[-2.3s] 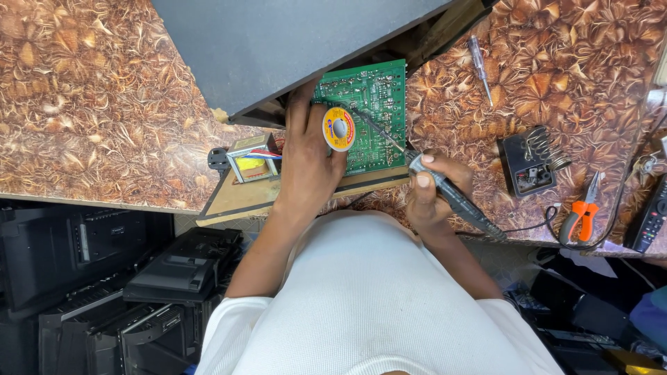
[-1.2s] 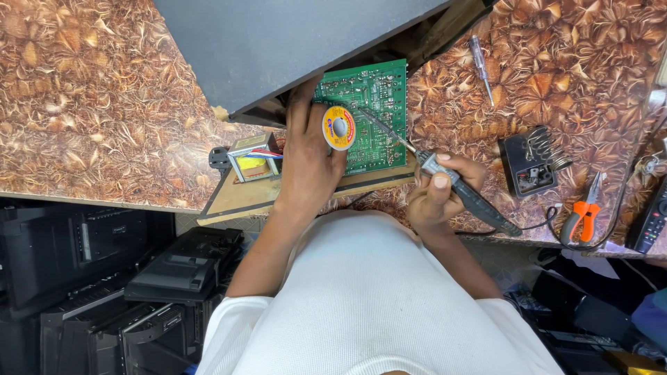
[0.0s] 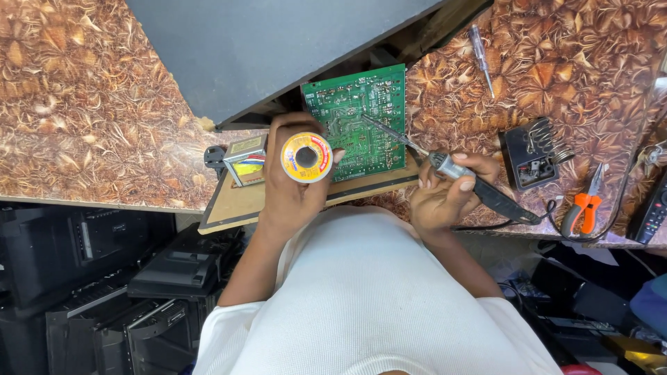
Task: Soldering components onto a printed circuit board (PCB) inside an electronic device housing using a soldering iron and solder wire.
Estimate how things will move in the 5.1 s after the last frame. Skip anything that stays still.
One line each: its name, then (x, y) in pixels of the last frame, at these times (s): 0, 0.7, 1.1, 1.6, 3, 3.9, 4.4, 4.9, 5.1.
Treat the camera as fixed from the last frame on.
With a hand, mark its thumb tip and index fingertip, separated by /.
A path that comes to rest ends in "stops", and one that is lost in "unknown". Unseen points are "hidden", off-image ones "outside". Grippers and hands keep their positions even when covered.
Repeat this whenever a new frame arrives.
solder wire spool with yellow label: (306, 157) (326, 153) (337, 148) (332, 150) (325, 135) (331, 129) stops
black-handled soldering iron: (452, 170) (449, 168) (448, 166) (450, 166) (472, 143) (457, 131) (459, 128) (455, 121) (455, 121)
left hand: (336, 149)/(322, 139) (334, 147)/(332, 126) (339, 141)/(340, 124) (335, 145)/(340, 128) (326, 145)/(316, 120) (332, 137)/(323, 113) stops
right hand: (471, 179)/(463, 160) (459, 175)/(457, 157) (458, 174)/(458, 158) (460, 176)/(459, 159) (490, 152)/(484, 132) (470, 136)/(467, 122) (470, 133)/(466, 118) (470, 124)/(460, 109) (470, 124)/(460, 108)

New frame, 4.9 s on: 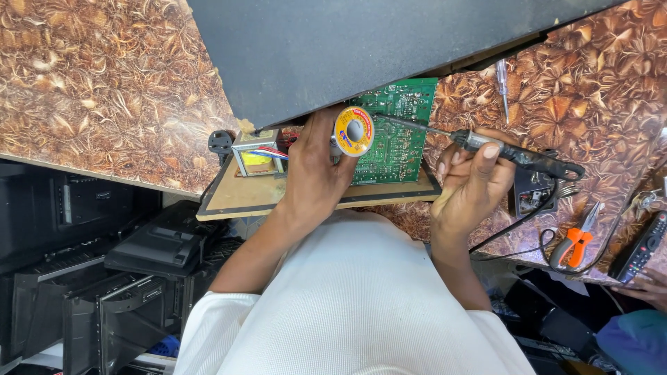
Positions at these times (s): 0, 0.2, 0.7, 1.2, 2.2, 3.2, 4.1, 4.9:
black-handled soldering iron: (479, 143) (480, 143) (479, 143) (479, 144) (490, 114) (489, 126) (462, 178) (457, 180)
left hand: (353, 139)/(347, 117) (352, 139)/(348, 117) (351, 138)/(349, 115) (351, 138)/(347, 116) (346, 142)/(343, 121) (342, 148)/(343, 127) (348, 144)/(344, 120) (349, 142)/(344, 119)
right hand: (495, 148)/(486, 131) (496, 148)/(486, 130) (494, 149)/(486, 131) (492, 151)/(485, 133) (503, 112)/(497, 100) (495, 127)/(497, 119) (458, 200)/(460, 186) (453, 200)/(451, 191)

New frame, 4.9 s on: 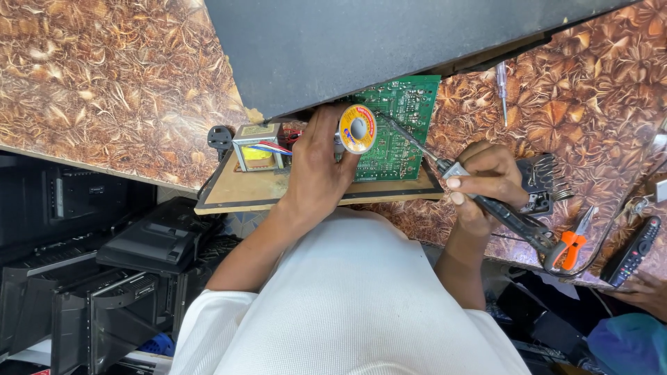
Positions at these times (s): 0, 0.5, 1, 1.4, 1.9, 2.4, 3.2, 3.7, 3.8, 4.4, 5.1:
solder wire spool with yellow label: (356, 129) (357, 129) (357, 129) (356, 130) (356, 131) (352, 133) (347, 132) (348, 136) (347, 137) (343, 142) (347, 136)
black-handled soldering iron: (463, 178) (461, 179) (503, 149) (500, 119) (495, 103) (496, 102) (520, 148) (458, 188) (456, 185) (444, 183) (443, 180)
left hand: (356, 137)/(352, 114) (355, 136)/(352, 114) (346, 145)/(352, 118) (348, 144)/(353, 118) (349, 143)/(350, 123) (344, 145)/(346, 119) (348, 143)/(335, 134) (347, 146)/(339, 116) (347, 145)/(340, 115) (339, 150)/(333, 125) (341, 146)/(337, 118)
right hand: (459, 198)/(457, 190) (459, 200)/(456, 191) (511, 153)/(512, 144) (511, 116)/(508, 110) (507, 98)/(494, 96) (508, 99)/(494, 99) (529, 153)/(531, 144) (460, 194)/(472, 181) (458, 193)/(470, 181) (445, 186)/(455, 176) (445, 183)/(452, 175)

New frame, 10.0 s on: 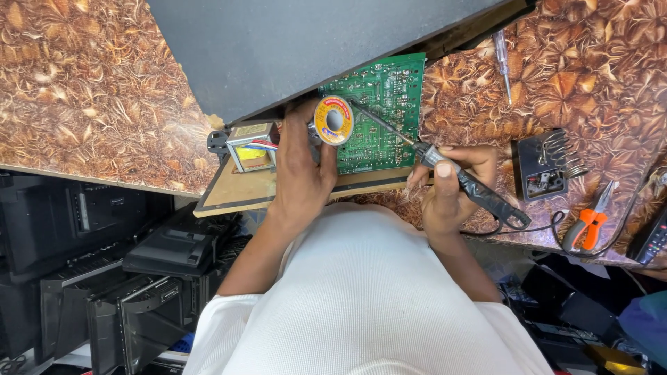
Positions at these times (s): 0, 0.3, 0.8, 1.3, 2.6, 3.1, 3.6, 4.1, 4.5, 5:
solder wire spool with yellow label: (332, 121) (333, 121) (333, 120) (311, 148) (356, 196) (338, 196) (310, 175) (322, 169) (328, 168) (330, 165)
black-handled soldering iron: (440, 162) (440, 161) (436, 165) (444, 163) (416, 168) (426, 164) (441, 172) (455, 166) (445, 158) (442, 157)
left hand: (323, 136)/(320, 105) (323, 138)/(320, 108) (322, 136)/(317, 109) (328, 153)/(299, 136) (360, 196)/(355, 174) (354, 190)/(353, 179) (327, 157)/(314, 160) (327, 158)/(318, 151) (326, 163)/(323, 153) (334, 155)/(327, 148)
right hand: (442, 164)/(448, 153) (441, 162)/(446, 153) (434, 169)/(442, 160) (444, 169)/(455, 156) (393, 180)/(401, 178) (404, 178)/(416, 174) (435, 188)/(449, 168) (462, 178)/(473, 168) (454, 159)/(465, 158) (452, 161)/(463, 157)

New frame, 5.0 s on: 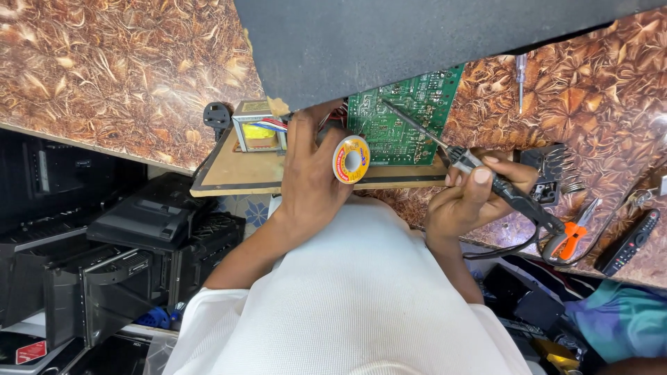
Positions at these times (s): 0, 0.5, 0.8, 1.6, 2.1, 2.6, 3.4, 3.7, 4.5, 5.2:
black-handled soldering iron: (472, 166) (467, 171) (462, 175) (463, 173) (461, 173) (463, 174) (460, 173) stops
left hand: (356, 149)/(352, 141) (354, 147)/(351, 142) (352, 147)/(349, 142) (353, 145)/(351, 141) (353, 143)/(353, 138) (355, 143)/(352, 138) (352, 142)/(351, 138) stops
right hand: (483, 171)/(494, 168) (473, 173)/(486, 168) (467, 181)/(476, 172) (468, 178)/(477, 170) (466, 181)/(475, 172) (468, 182)/(477, 174) (463, 181)/(471, 172) (462, 182)/(472, 172) (468, 179)/(478, 171) (459, 183)/(469, 172)

